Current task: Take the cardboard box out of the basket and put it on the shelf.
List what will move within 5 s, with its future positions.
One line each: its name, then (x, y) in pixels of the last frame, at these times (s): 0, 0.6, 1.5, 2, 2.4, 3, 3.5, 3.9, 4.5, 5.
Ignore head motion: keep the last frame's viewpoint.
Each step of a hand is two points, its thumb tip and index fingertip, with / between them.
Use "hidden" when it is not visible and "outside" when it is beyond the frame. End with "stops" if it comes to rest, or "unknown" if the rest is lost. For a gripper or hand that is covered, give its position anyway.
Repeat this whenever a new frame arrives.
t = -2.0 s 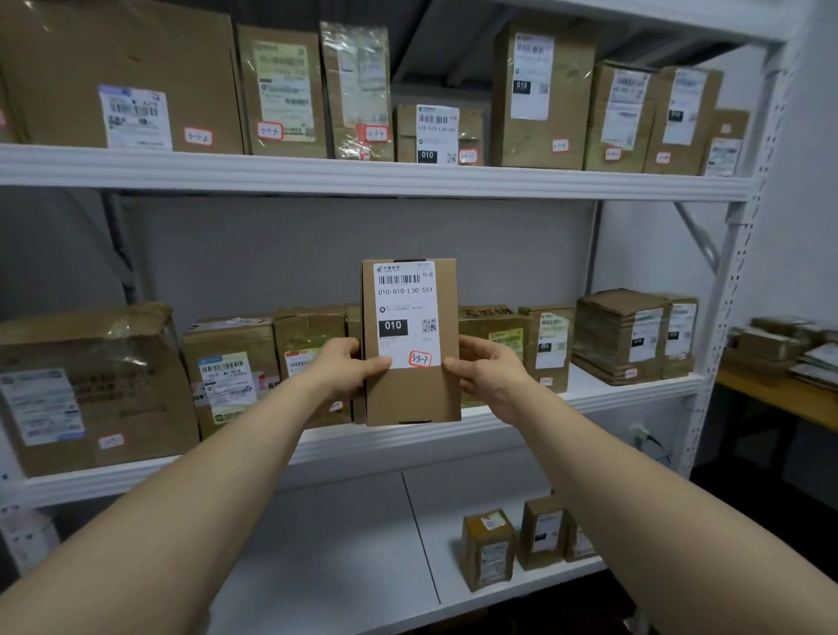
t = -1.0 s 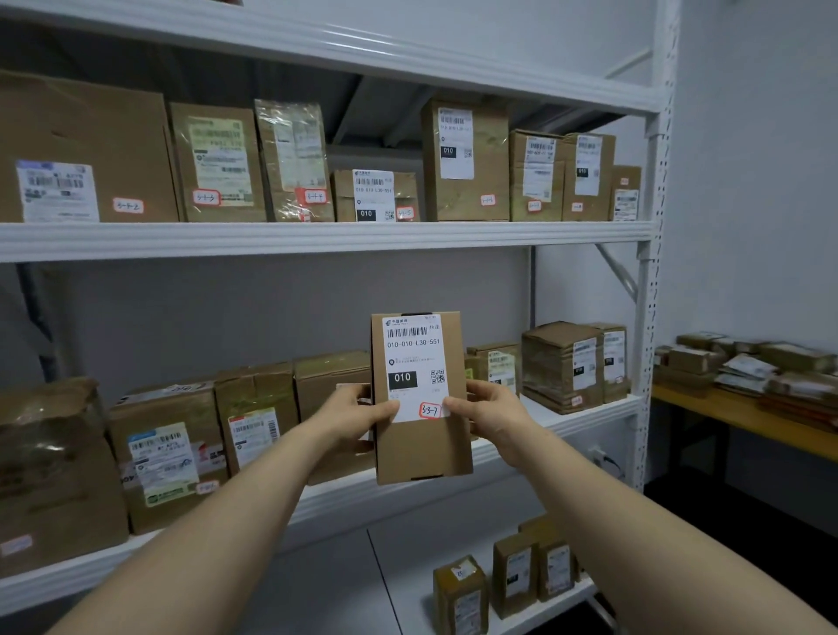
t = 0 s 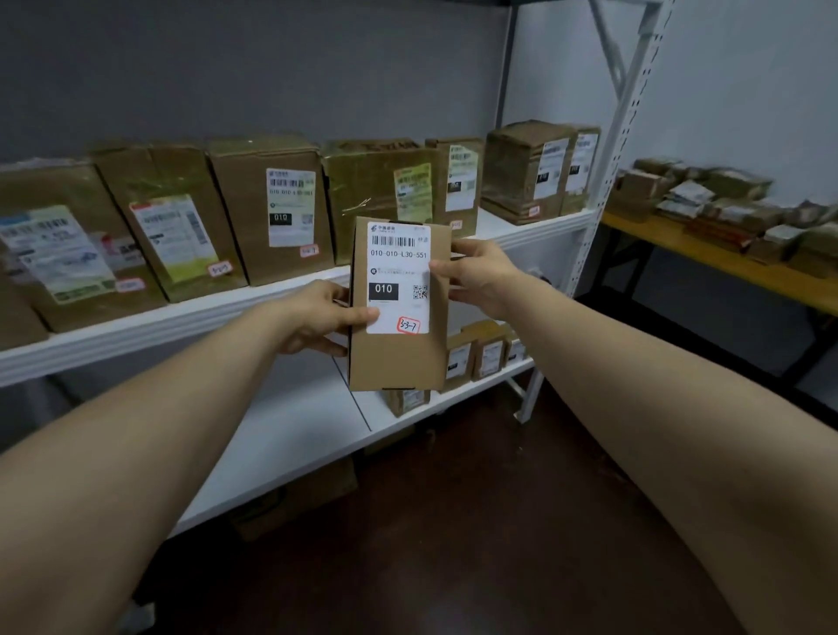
tall brown cardboard box with white label: (399, 304) (368, 337) (375, 443) (432, 497) (445, 504) (460, 485) (471, 429) (462, 404) (449, 396) (428, 376)
small box with yellow tape on top: (407, 399) (407, 399) (407, 399) (407, 399) (407, 399) (407, 399) (407, 399) (414, 371) (403, 379) (388, 384)
left hand: (379, 315)/(370, 307) (349, 334)/(346, 336) (349, 403)/(363, 419) (404, 467)/(415, 473) (418, 462)/(432, 474) (435, 465)/(445, 464) (429, 412)/(418, 403) (414, 387)/(398, 367) (398, 391)/(387, 359) (383, 399)/(370, 363)
right hand: (429, 268)/(439, 250) (399, 298)/(410, 277) (403, 406)/(406, 391) (449, 481)/(445, 457) (454, 468)/(456, 439) (468, 480)/(456, 450) (470, 420)/(459, 403) (464, 393)/(453, 385) (454, 385)/(441, 376) (435, 365)/(420, 355)

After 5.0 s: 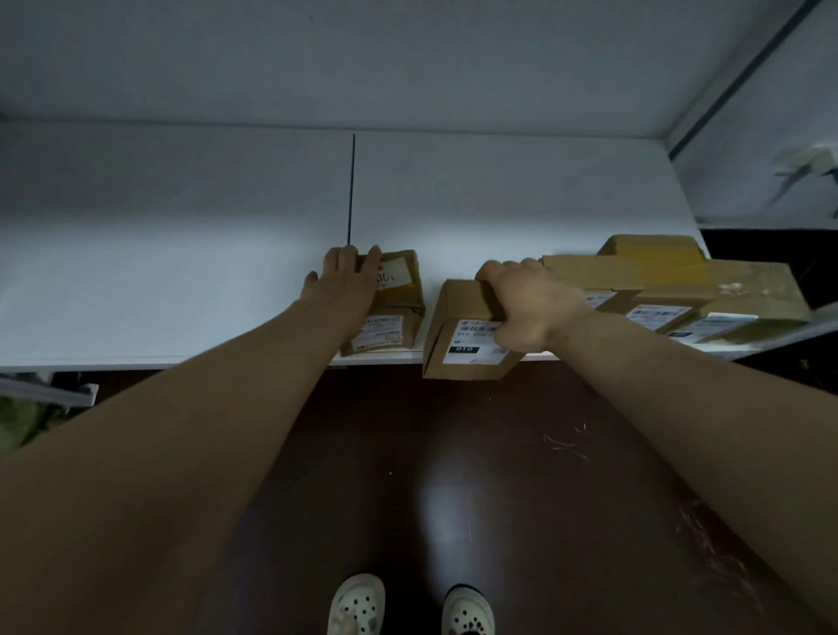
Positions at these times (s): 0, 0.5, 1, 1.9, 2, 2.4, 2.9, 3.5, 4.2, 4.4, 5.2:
tall brown cardboard box with white label: (473, 331) (459, 299) (461, 299) (496, 279) stops
left hand: (362, 330)/(370, 241) (354, 328)/(360, 243) (363, 323)/(369, 238) (316, 360)/(308, 243) (254, 405)/(226, 273) outside unknown
right hand: (499, 321)/(478, 277) (479, 297)/(468, 254) (479, 298)/(466, 253) (415, 330)/(415, 219) (358, 366)/(351, 243) outside unknown

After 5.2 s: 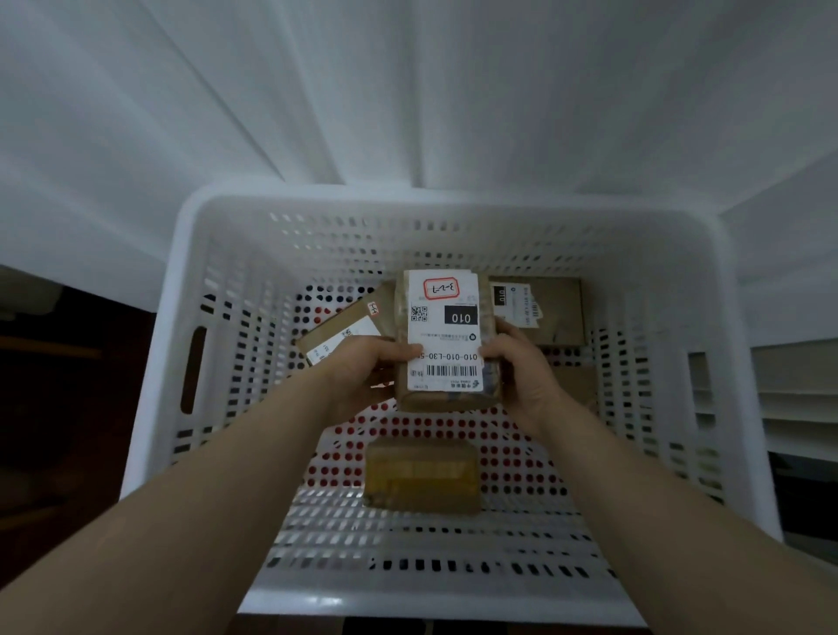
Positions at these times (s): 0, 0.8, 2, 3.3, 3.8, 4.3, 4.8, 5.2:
small cardboard box wrapped in clear tape: (445, 339) (469, 341) hidden hidden hidden hidden hidden hidden
left hand: (421, 358)/(425, 352) (444, 367)/(449, 350) unknown
right hand: (473, 355)/(467, 321) (510, 361)/(486, 334) unknown

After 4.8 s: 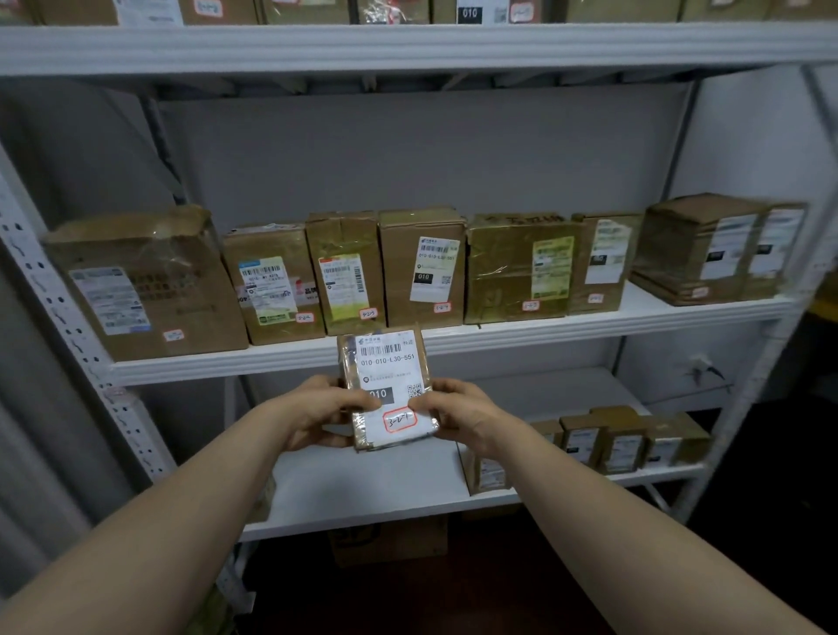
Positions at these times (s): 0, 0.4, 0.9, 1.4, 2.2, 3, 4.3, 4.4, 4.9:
small cardboard box wrapped in clear tape: (386, 388) (441, 380) (571, 382) (698, 311) (689, 256) (681, 253) (677, 256) (677, 255) (687, 258)
left hand: (377, 409)/(374, 394) (430, 403)/(427, 387) (546, 406)/(550, 374) (631, 285)/(621, 258) (600, 233)/(609, 201) (603, 234)/(606, 209) (611, 238)/(606, 208) (612, 239)/(607, 209) (593, 226)/(583, 195)
right hand: (408, 409)/(412, 392) (458, 409)/(464, 395) (580, 368)/(592, 354) (708, 317)/(691, 280) (683, 261)/(658, 236) (670, 262)/(648, 237) (653, 262)/(640, 242) (655, 267)/(636, 234) (627, 207)/(604, 193)

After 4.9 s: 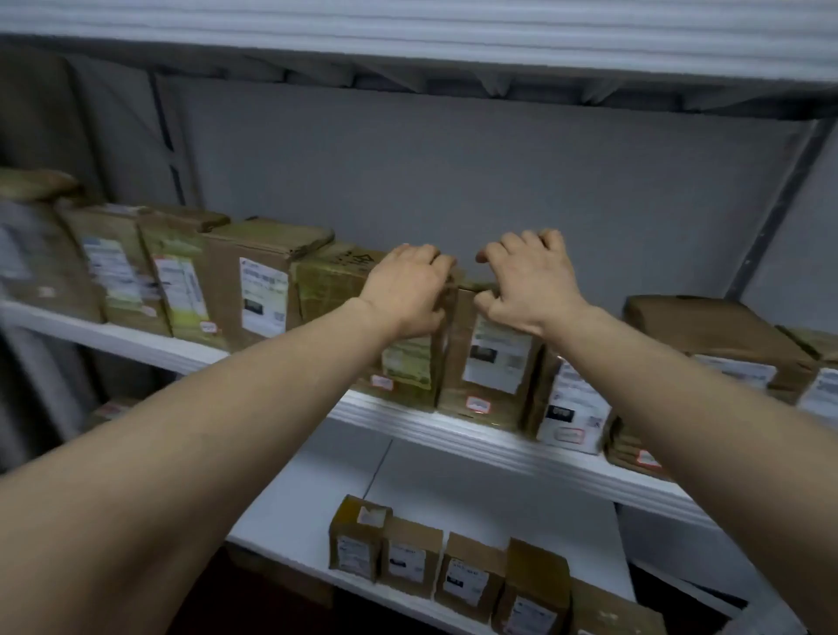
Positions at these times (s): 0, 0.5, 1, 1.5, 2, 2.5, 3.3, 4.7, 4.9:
left hand: (441, 304)/(450, 256) outside outside outside outside outside outside outside outside
right hand: (479, 290)/(485, 259) (91, 378)/(92, 334) outside outside outside outside outside outside outside

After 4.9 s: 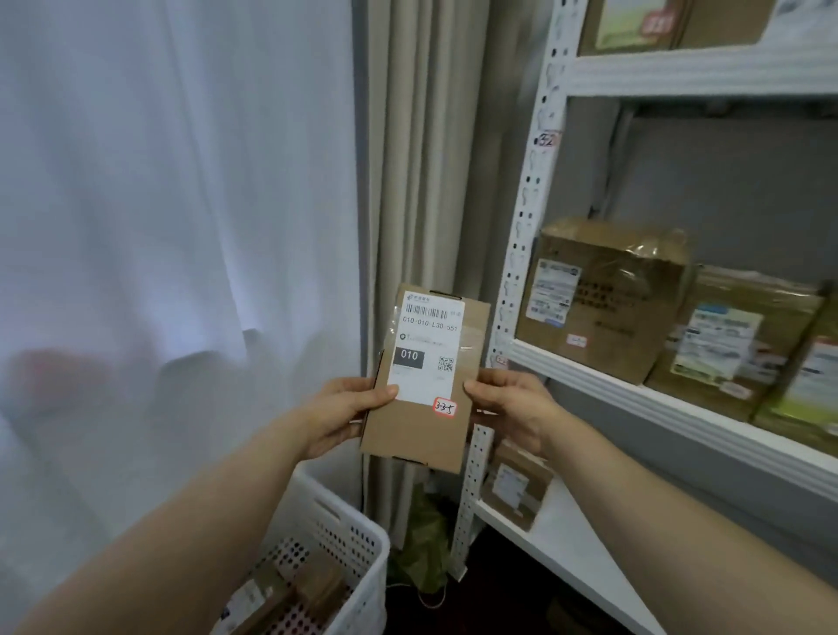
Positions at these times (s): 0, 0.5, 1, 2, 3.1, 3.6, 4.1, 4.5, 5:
flat brown cardboard box with white label: (426, 378) (554, 383) (636, 406) (754, 528) (699, 621) (740, 628) (727, 606) stops
left hand: (396, 393)/(400, 393) (529, 398)/(527, 393) (614, 415)/(610, 413) (736, 532)/(720, 507) (658, 595)/(655, 546) (722, 602)/(723, 591) (710, 584)/(711, 564) (700, 587)/(711, 561) (702, 584)/(712, 558)
right hand: (463, 390)/(455, 380) (599, 403)/(589, 390) (685, 431)/(672, 416) (831, 510)/outside (721, 631)/(713, 595) outside/(754, 601) (744, 611)/(737, 577) (745, 623)/(747, 573) (739, 627)/(751, 575)

